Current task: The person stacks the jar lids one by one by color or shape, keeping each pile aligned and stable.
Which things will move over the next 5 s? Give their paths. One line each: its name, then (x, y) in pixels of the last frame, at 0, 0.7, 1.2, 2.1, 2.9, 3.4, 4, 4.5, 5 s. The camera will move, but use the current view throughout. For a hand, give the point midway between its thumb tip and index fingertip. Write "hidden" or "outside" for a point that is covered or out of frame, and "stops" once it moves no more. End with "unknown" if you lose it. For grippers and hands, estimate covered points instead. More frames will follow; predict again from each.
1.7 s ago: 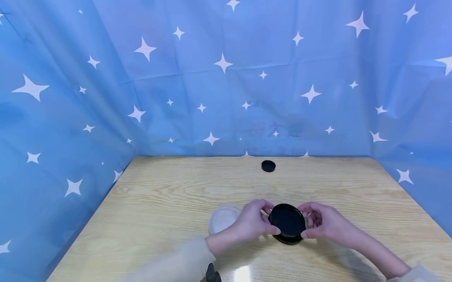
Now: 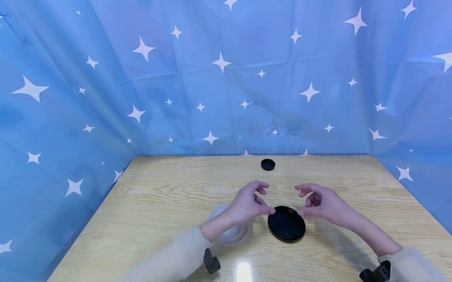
left hand: (278, 199) (262, 157) (263, 156) (267, 161) (270, 168) (271, 171) (272, 171) (273, 169) (276, 170)
right hand: (302, 199) (293, 163) (288, 159) (281, 163) (280, 167) (277, 171) (277, 171) (278, 169) (283, 170)

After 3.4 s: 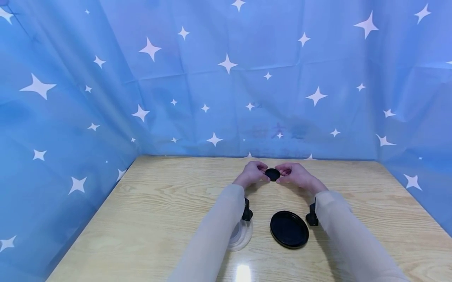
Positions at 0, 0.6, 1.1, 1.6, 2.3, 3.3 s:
small black jar lid: (273, 174) (273, 174) (273, 172) (278, 172) (286, 191) (285, 225)
left hand: (275, 174) (276, 174) (277, 173) (281, 174) (288, 192) (287, 225)
right hand: (281, 174) (281, 174) (282, 172) (288, 174) (296, 192) (295, 224)

